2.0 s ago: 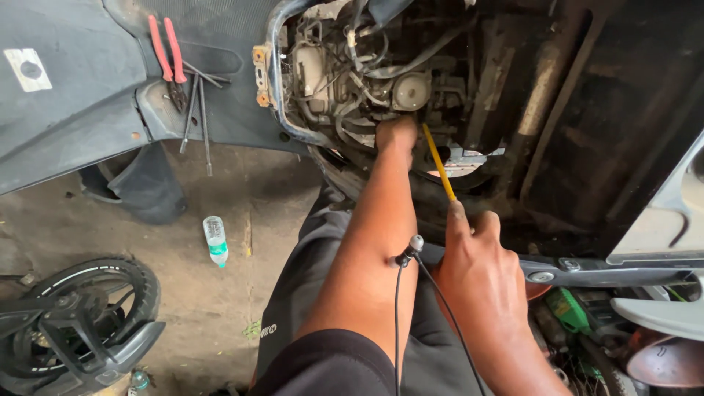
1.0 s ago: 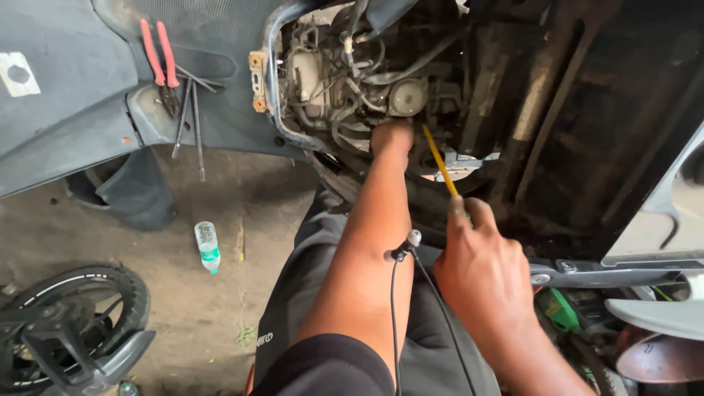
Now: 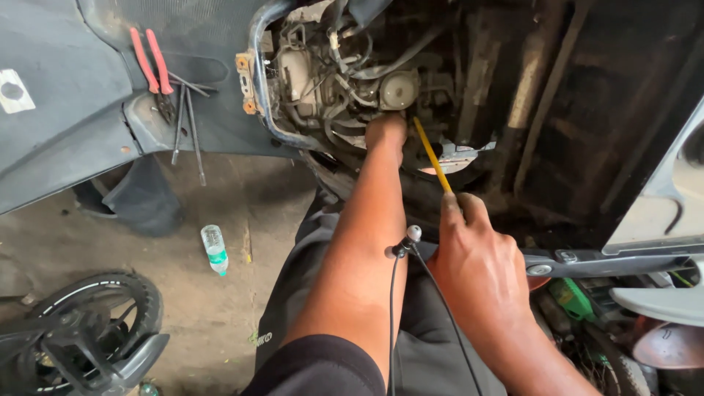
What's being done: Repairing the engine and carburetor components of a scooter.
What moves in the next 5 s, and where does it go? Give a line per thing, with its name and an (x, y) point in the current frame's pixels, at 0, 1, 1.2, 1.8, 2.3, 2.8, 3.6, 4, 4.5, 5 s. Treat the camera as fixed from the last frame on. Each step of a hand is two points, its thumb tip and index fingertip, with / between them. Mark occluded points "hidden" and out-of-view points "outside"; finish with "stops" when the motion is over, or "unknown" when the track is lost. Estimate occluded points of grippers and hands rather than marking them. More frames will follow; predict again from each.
yellow screwdriver with green handle: (436, 164) (448, 66) (445, 64) (468, 168) (480, 181) (480, 178) (488, 171) (484, 174) (482, 176) (478, 176)
left hand: (386, 161)/(388, 163) (396, 123)/(397, 127) (395, 120)/(396, 123) (416, 143)/(401, 135) (440, 137)/(419, 140) (443, 130)/(425, 135) (427, 148)/(418, 119) (439, 145)/(417, 139) (443, 141)/(419, 139) (435, 136)/(412, 137)
right hand: (449, 244)/(451, 193) (487, 15)/(496, 21) (470, 20)/(476, 33) (485, 231)/(486, 213) (485, 255)/(490, 213) (482, 257)/(486, 211) (484, 260)/(494, 206) (490, 256)/(496, 217) (486, 255)/(493, 219) (481, 248)/(487, 227)

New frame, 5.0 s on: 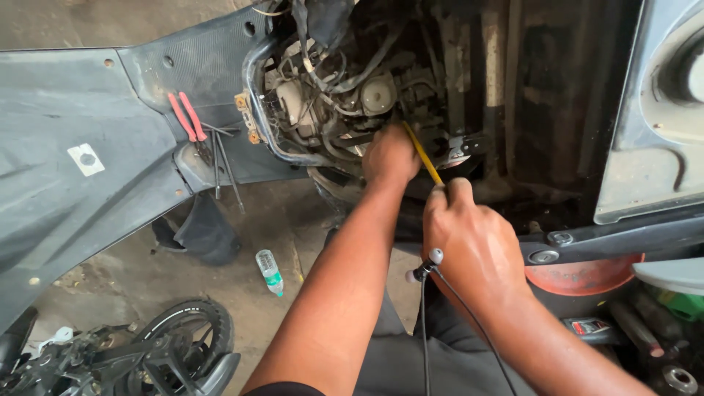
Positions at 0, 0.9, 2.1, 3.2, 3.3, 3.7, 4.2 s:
yellow screwdriver with green handle: (427, 161) (427, 119) (437, 152) (435, 120) (418, 106) (415, 94) (404, 71)
left hand: (420, 131)/(402, 137) (398, 130)/(379, 137) (398, 129)/(374, 139) (394, 136)/(380, 139) (388, 137)/(384, 137) (394, 124)/(387, 120) (387, 125)/(387, 126)
right hand: (441, 231)/(445, 209) (473, 141)/(479, 140) (465, 195)/(464, 186) (469, 134)/(475, 133) (460, 121)/(468, 113) (454, 112)/(462, 93) (422, 48)/(435, 36)

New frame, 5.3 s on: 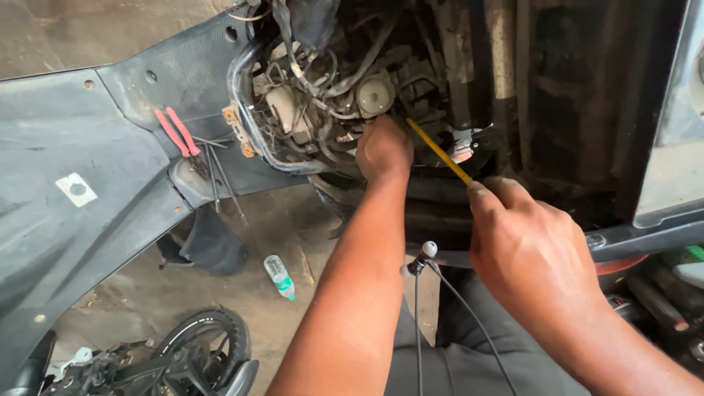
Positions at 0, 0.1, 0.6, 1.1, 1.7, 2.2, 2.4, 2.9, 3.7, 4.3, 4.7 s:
yellow screwdriver with green handle: (445, 157) (446, 156) (442, 156) (403, 103) (381, 117) (365, 128) (368, 128) (405, 168) (408, 186) (212, 155) (215, 157)
left hand: (399, 126)/(392, 125) (402, 126)/(393, 125) (410, 132)/(393, 130) (385, 136)/(383, 134) (402, 125)/(399, 129) (393, 130)/(399, 137) (394, 132)/(398, 131) (408, 124)/(431, 130) (403, 149)/(420, 166) (226, 164)/(225, 167) (215, 163)/(197, 167)
right hand: (489, 218)/(480, 190) (488, 218)/(479, 188) (487, 216)/(476, 192) (449, 99)/(457, 81) (369, 159)/(385, 147) (397, 167)/(408, 170) (403, 167)/(408, 160) (439, 230)/(444, 215) (430, 257)/(430, 211) (384, 296)/(377, 263) (400, 177)/(404, 162)

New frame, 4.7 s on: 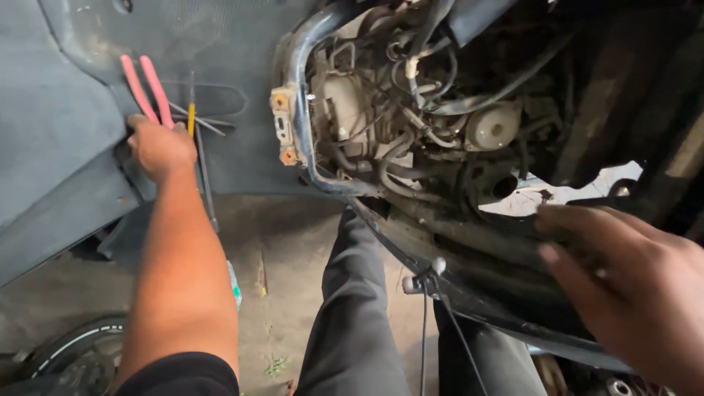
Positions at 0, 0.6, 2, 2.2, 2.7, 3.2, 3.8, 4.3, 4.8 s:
red-handled pliers: (154, 110) hidden outside outside outside outside outside outside outside
left hand: (182, 125)/(150, 124) (374, 235)/(389, 216) (360, 60)/(315, 21) (334, 78)/outside (332, 80)/outside (336, 80)/outside (335, 87)/outside stops
right hand: (534, 254)/(531, 228) (471, 294)/(479, 204) (525, 173)/(503, 164) (588, 143)/(545, 150) (582, 143)/(541, 147) (562, 164)/(541, 163) (545, 160)/(521, 153) (512, 181)/(505, 140) (546, 187)/(537, 150)

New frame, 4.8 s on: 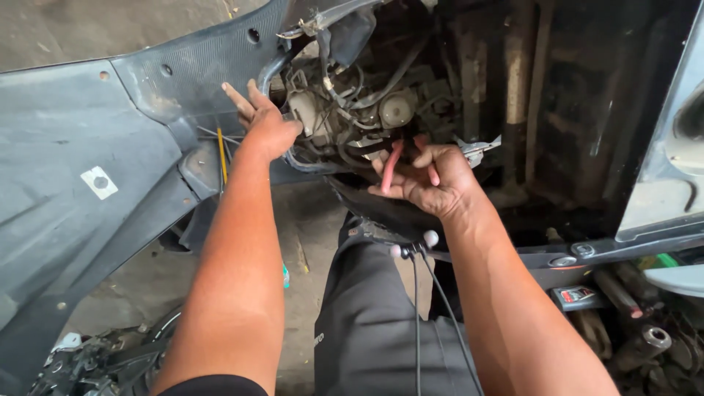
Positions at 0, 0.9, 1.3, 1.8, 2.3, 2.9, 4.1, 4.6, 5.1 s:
red-handled pliers: (408, 155) (411, 147) (421, 150) (402, 159) (293, 198) (241, 163) stops
left hand: (300, 124)/(244, 82) (299, 125)/(245, 83) (300, 123)/(246, 81) (300, 125)/(243, 81) (268, 150)/(251, 141) (251, 166)/(235, 162) (391, 167)/(390, 162) (388, 166)/(389, 160) (383, 170)/(384, 164)
right hand: (415, 160)/(413, 138) (414, 151)/(416, 144) (426, 140)/(422, 142) (403, 156)/(406, 151) (307, 221)/(312, 203) (399, 140)/(407, 142) (390, 145)/(408, 147) (393, 142)/(398, 138) (396, 140)/(399, 141)

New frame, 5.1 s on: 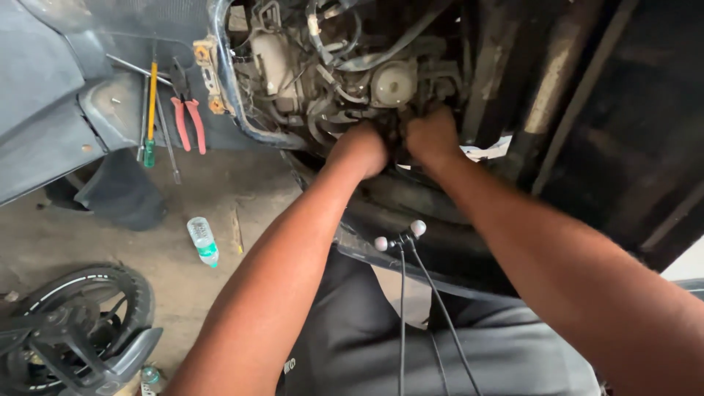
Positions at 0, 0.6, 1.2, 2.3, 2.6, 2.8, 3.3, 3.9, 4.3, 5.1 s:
left hand: (378, 147)/(379, 141) (385, 144)/(385, 136) (386, 142)/(382, 142) (394, 151)/(388, 131) (391, 141)/(391, 142) (394, 125)/(400, 122) (392, 120)/(400, 120) (395, 119)/(403, 119) (396, 113)/(397, 114) (389, 125)/(394, 120)
right hand: (402, 112)/(404, 115) (399, 108)/(408, 104) (401, 112)/(409, 118) (414, 114)/(416, 111) (411, 114)/(411, 113) (414, 124)/(412, 117) (415, 123)/(413, 114) (410, 115)/(417, 114) (411, 119)/(419, 119) (412, 124)/(413, 120)

